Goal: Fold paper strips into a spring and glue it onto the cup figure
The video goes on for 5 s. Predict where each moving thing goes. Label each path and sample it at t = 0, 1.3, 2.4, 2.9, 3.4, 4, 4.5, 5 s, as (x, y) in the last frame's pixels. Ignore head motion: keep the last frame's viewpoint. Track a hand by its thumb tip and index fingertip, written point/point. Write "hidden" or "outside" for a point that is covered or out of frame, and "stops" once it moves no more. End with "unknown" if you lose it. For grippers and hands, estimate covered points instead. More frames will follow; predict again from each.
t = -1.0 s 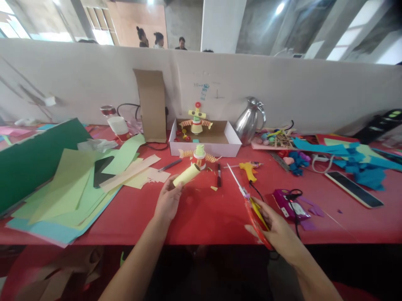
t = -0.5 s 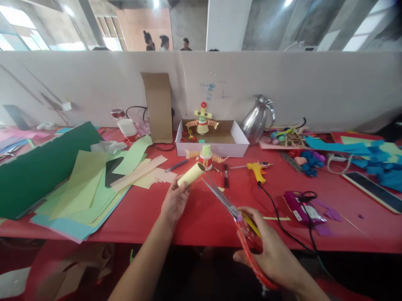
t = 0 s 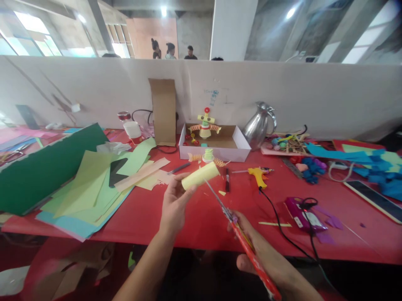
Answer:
scissors with red and yellow handles: (235, 222) (235, 224) (255, 227) (226, 226) (225, 227) (219, 221) (219, 218) (218, 217)
yellow paper tube: (200, 176) hidden (189, 180) (204, 182) (203, 182) (199, 181) (204, 183) (206, 183)
right hand: (233, 259)/(226, 210) (228, 226)/(219, 217) (252, 241)/(242, 221) (217, 252)/(210, 217) (217, 233)/(212, 231) (206, 228)/(210, 233) (207, 222)/(207, 218) (205, 220)/(205, 213)

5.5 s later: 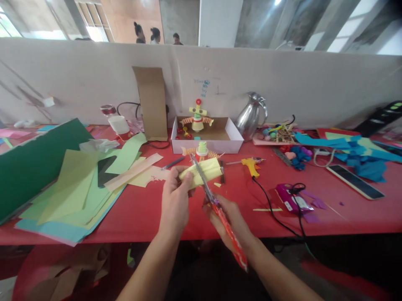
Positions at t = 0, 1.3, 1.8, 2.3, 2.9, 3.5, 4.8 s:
scissors with red and yellow handles: (215, 204) (202, 200) (222, 201) (226, 197) stops
yellow paper tube: (200, 173) (168, 189) (181, 193) (210, 201) (210, 174) (206, 173) (206, 173)
short yellow paper tube offcut: hidden (196, 187) (196, 187) (196, 187) (193, 187) (184, 176) (164, 154)
left hand: (192, 171)/(191, 172) (168, 184)/(168, 186) (183, 199)/(183, 190) (210, 212)/(207, 197) (190, 187)/(193, 180) (183, 182)/(186, 171) (183, 182)/(189, 175)
right hand: (200, 208)/(205, 209) (186, 194)/(194, 204) (232, 206)/(217, 198) (212, 212)/(211, 192) (208, 179)/(206, 173) (212, 187)/(209, 167) (232, 196)/(227, 192)

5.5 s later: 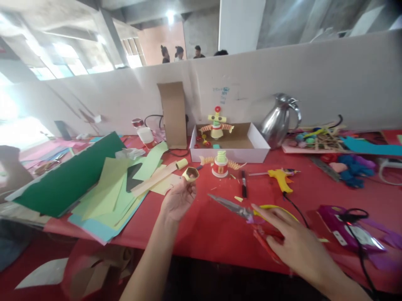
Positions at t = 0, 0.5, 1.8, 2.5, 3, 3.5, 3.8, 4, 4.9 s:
scissors with red and yellow handles: (249, 217) (247, 219) (251, 224) (253, 229) (253, 230) (256, 231) (257, 229) (259, 229) (261, 231)
yellow paper tube: (190, 175) (202, 183) (204, 185) (205, 185) (205, 184) (207, 185) (209, 184) (209, 185) (209, 190)
left hand: (186, 177)/(189, 176) (198, 186)/(197, 187) (205, 188)/(201, 190) (206, 190)/(202, 191) (198, 188)/(198, 189) (206, 192)/(202, 191) (207, 192)/(204, 190) (208, 192)/(207, 190) (212, 199)/(213, 199)
right hand: (267, 230)/(253, 205) (247, 229)/(245, 204) (246, 239)/(241, 212) (249, 240)/(241, 216) (244, 245)/(242, 217) (248, 245)/(242, 220) (250, 244)/(240, 221) (249, 248)/(243, 222) (251, 246)/(244, 227)

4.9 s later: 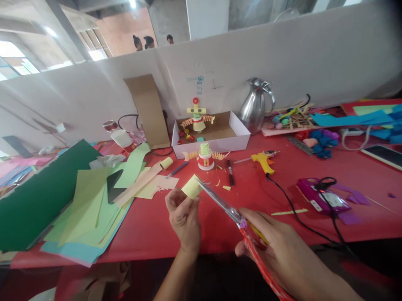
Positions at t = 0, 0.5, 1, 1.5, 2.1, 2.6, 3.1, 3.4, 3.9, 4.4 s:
scissors with red and yellow handles: (242, 222) (247, 224) (245, 221) (244, 222) (242, 225) (241, 222) (238, 221) (239, 220) (248, 209) (240, 211)
left hand: (197, 196)/(198, 196) (190, 189)/(191, 191) (193, 193)/(194, 193) (186, 190)/(189, 192) (191, 195)/(191, 194) (192, 196)/(193, 193) (197, 196)/(197, 193) (199, 196)/(198, 193) (184, 190)/(188, 188) (183, 189)/(191, 192)
right hand: (238, 236)/(231, 218) (247, 234)/(237, 214) (243, 233)/(234, 212) (241, 238)/(234, 216) (241, 238)/(231, 221) (235, 237)/(234, 214) (235, 232)/(231, 218) (236, 234)/(230, 215) (239, 221)/(241, 207) (237, 220)/(238, 198)

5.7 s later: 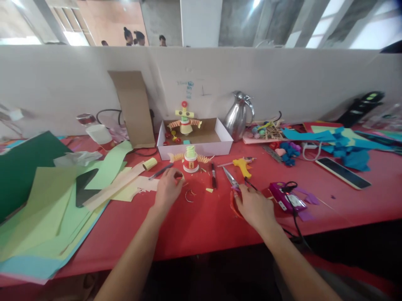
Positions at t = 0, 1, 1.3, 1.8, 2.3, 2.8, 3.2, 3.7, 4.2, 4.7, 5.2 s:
scissors with red and yellow handles: (237, 189) (236, 188) (239, 193) (236, 215) (219, 208) (219, 207) (221, 211) (223, 206) (224, 210) (224, 211) (241, 193)
yellow paper tube: (178, 176) (181, 179) (176, 177) (178, 180) (177, 182) (178, 183) (178, 184) (186, 193) (181, 196) (181, 195) (174, 180)
left hand: (182, 180)/(181, 178) (180, 181)/(179, 178) (173, 175)/(174, 177) (171, 181)/(174, 178) (171, 184)/(174, 179) (173, 186)/(175, 179) (172, 185)/(175, 181) (181, 191)/(180, 192) (180, 196)/(175, 195) (179, 187)/(179, 190) (175, 180)/(175, 184)
right hand: (238, 193)/(241, 191) (239, 203)/(239, 191) (245, 206)/(243, 195) (226, 235)/(229, 202) (215, 216)/(213, 193) (215, 218)/(214, 194) (217, 219)/(216, 199) (220, 215)/(218, 194) (224, 216)/(221, 197) (222, 218)/(222, 198) (237, 200)/(243, 193)

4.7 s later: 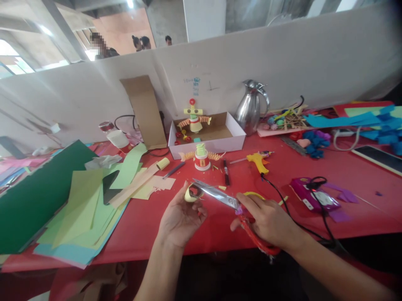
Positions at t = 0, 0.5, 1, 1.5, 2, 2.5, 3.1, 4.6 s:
scissors with red and yellow handles: (239, 209) (257, 190) (255, 192) (253, 190) (253, 190) (251, 199) (226, 206) (257, 188)
yellow paper tube: (192, 193) (185, 178) (185, 180) (186, 180) (188, 180) (179, 173) (189, 177) (187, 177)
left hand: (190, 185)/(191, 188) (186, 178)/(187, 183) (185, 188)/(175, 168) (182, 184)/(186, 176) (189, 184)/(191, 173) (179, 175)/(178, 176) (188, 183)/(186, 183) (187, 180)/(188, 176)
right hand: (237, 216)/(236, 196) (253, 197)/(259, 190) (256, 198)/(261, 196) (253, 196)/(258, 192) (254, 197)/(256, 191) (250, 217)/(253, 189) (227, 219)/(225, 194) (257, 196)/(261, 188)

